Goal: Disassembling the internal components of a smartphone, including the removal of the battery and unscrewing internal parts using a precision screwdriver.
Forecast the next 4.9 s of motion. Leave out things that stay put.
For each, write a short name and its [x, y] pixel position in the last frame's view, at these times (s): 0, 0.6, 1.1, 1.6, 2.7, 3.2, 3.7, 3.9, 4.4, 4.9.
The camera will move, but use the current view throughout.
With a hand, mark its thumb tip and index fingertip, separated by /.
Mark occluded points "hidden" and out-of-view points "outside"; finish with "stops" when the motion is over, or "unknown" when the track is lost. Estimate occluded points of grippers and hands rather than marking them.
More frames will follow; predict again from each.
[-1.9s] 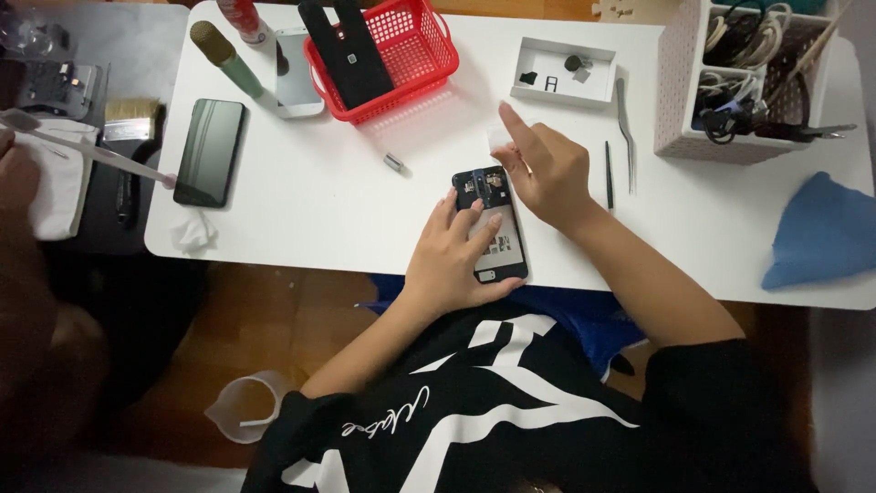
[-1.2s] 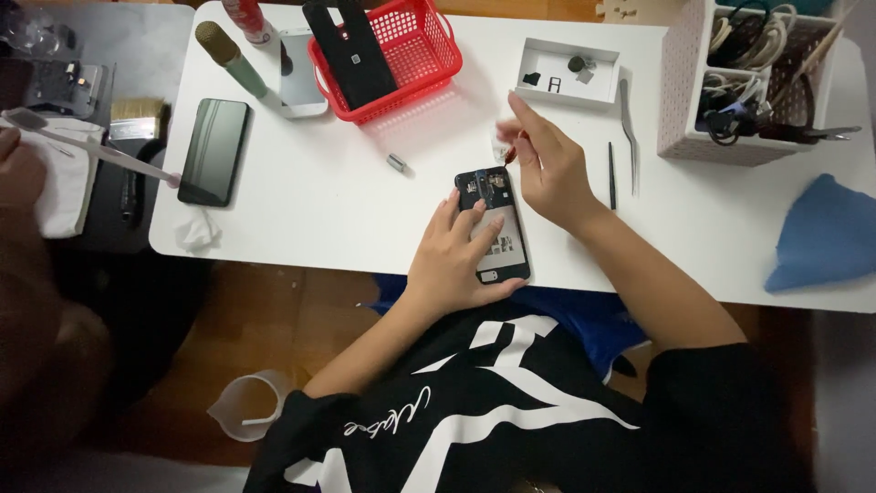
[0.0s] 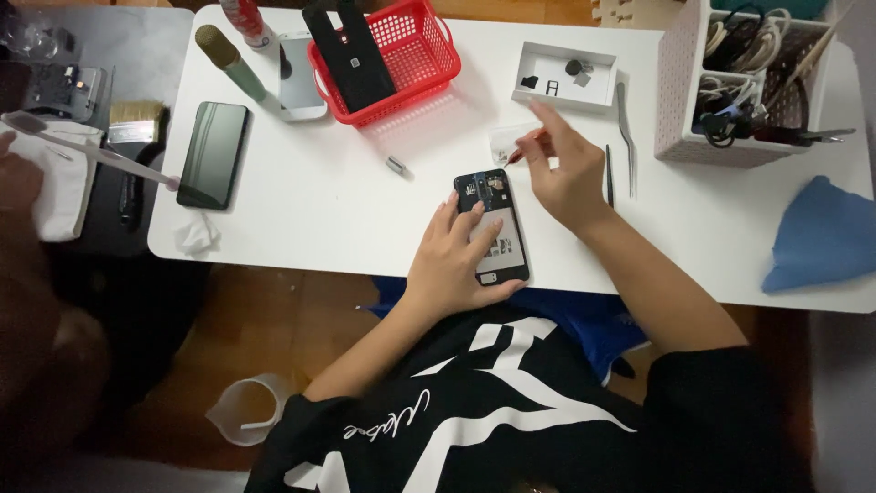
opened black smartphone: [491, 227] [493, 227] [493, 227] [493, 226] [492, 227] [491, 226] [493, 227] [492, 226] [473, 213] [473, 213]
red precision screwdriver: [523, 151] [536, 133] [529, 137] [528, 136] [545, 125] [547, 123] [547, 121] [547, 121] [541, 131] [522, 145]
left hand: [521, 286]/[498, 222] [520, 285]/[498, 222] [520, 286]/[498, 222] [521, 287]/[498, 223] [520, 284]/[497, 223] [520, 284]/[497, 224] [520, 285]/[496, 223] [520, 284]/[497, 222] [516, 259]/[477, 208] [515, 256]/[474, 206]
right hand: [520, 137]/[533, 100] [534, 127]/[545, 115] [528, 131]/[535, 122] [527, 132]/[533, 121] [560, 114]/[562, 105] [569, 114]/[565, 101] [566, 114]/[564, 100] [567, 113]/[563, 101] [558, 123]/[560, 109] [534, 139]/[538, 123]

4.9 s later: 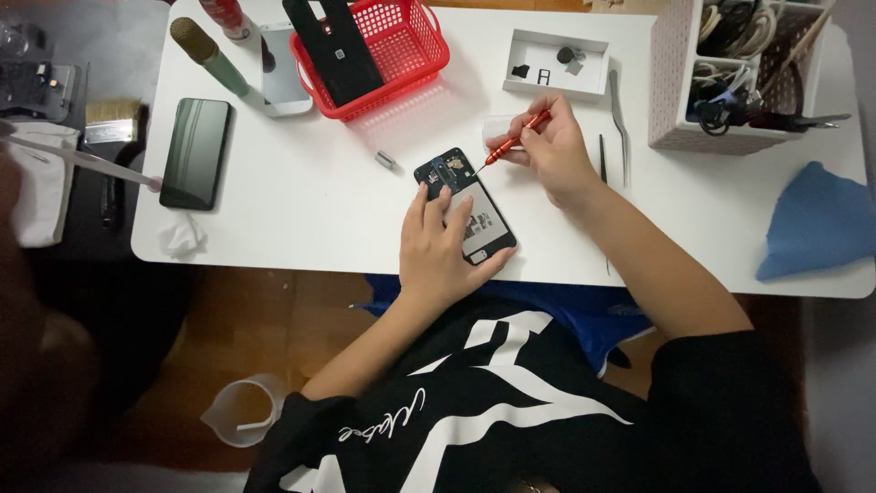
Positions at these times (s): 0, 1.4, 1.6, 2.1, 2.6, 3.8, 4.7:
right hand: [526, 130]/[530, 114] [523, 138]/[528, 114] [522, 138]/[528, 114] [523, 138]/[527, 114] [523, 136]/[527, 114] [525, 132]/[527, 119] [517, 136]/[512, 117]

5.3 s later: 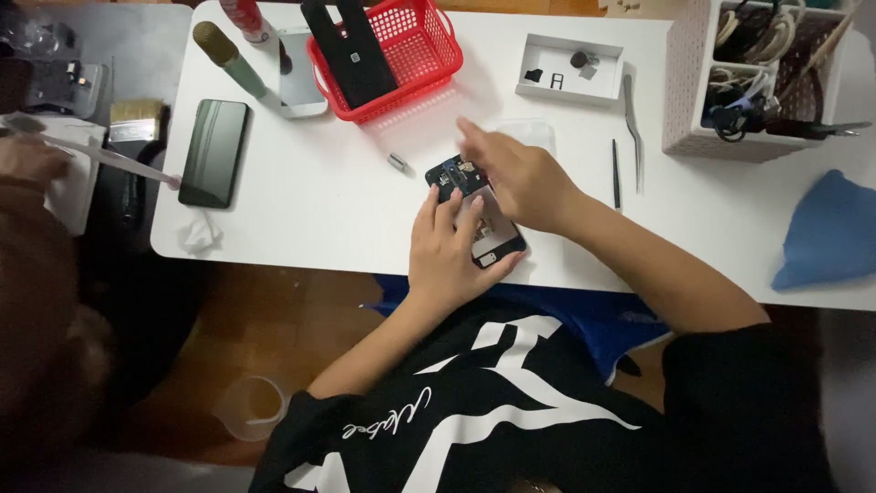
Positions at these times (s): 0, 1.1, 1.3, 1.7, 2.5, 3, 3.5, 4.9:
right hand: [478, 160]/[459, 125] [476, 152]/[463, 117] [477, 159]/[466, 125] [483, 159]/[466, 126] [487, 153]/[470, 114] [484, 154]/[473, 113] [481, 161]/[473, 122] [496, 151]/[485, 112]

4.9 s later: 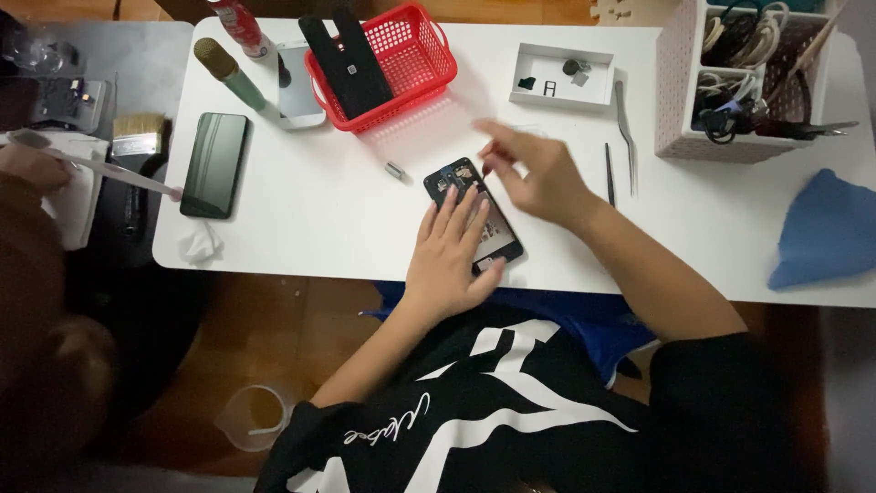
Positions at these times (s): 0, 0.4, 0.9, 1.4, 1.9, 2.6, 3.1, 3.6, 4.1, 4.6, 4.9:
opened black smartphone: [475, 216] [477, 213] [459, 207] [458, 209] [457, 210] [434, 201] stops
red precision screwdriver: [489, 164] [528, 131] [516, 133] [518, 133] [527, 125] [534, 121] [519, 135] stops
left hand: [507, 262]/[487, 204] [491, 252]/[489, 203] [505, 241]/[465, 191] [508, 253]/[472, 199] [501, 251]/[486, 206] [487, 230]/[459, 188] [483, 226]/[451, 183] stops
right hand: [489, 156]/[477, 118] [527, 122]/[537, 87] [512, 130]/[511, 104] [515, 129]/[513, 102] [532, 117]/[528, 92] [541, 116]/[546, 81] [507, 133]/[527, 85] [512, 133]/[542, 71] [519, 132]/[544, 73] [518, 134]/[538, 77] [518, 132]/[536, 78]

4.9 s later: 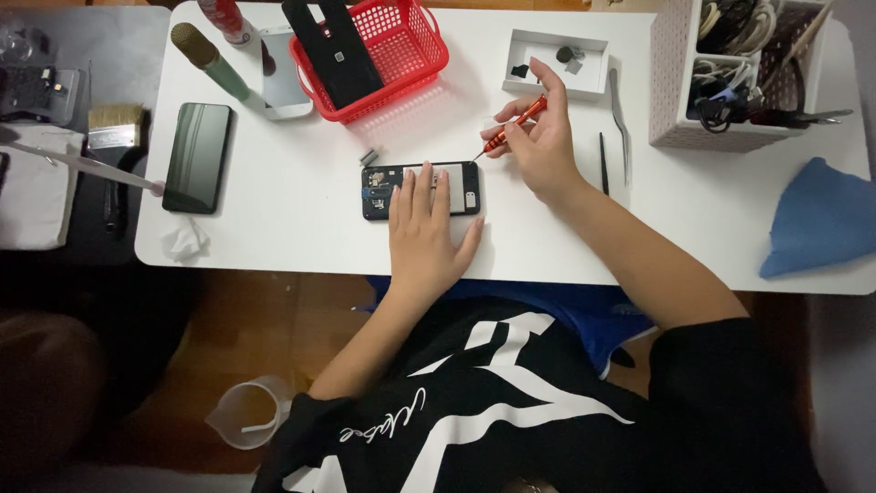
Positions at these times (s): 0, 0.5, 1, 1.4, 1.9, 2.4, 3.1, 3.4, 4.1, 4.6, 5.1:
red precision screwdriver: [513, 126] [512, 125] [511, 127] [511, 127] [500, 133] [509, 126] [512, 125] [512, 124] [493, 138] [484, 145] [474, 152]
right hand: [512, 122]/[530, 65] [509, 122]/[527, 66] [509, 121]/[525, 67] [507, 123]/[522, 66] [496, 134]/[501, 81] [503, 118]/[519, 76] [506, 111]/[521, 83] [506, 111]/[520, 82] [486, 130]/[494, 93] [465, 142]/[456, 102] [478, 136]/[462, 91]

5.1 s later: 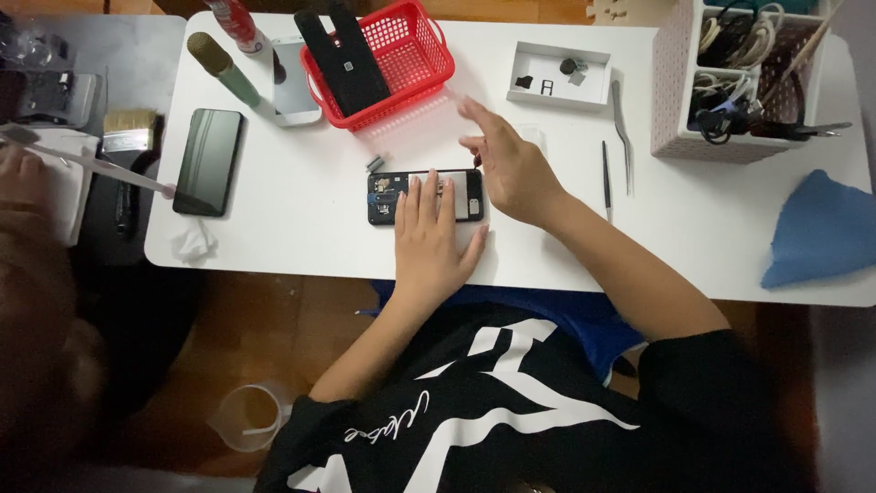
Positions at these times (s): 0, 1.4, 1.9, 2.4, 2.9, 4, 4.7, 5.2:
red precision screwdriver: [478, 159] [482, 150] [483, 150] [487, 150] [519, 125] [523, 122] [513, 130] [508, 134]
right hand: [482, 144]/[467, 101] [476, 141]/[468, 105] [477, 139]/[469, 104] [471, 142]/[479, 108] [516, 111]/[523, 88] [519, 110]/[529, 83] [507, 119]/[517, 94] [502, 122]/[512, 98]

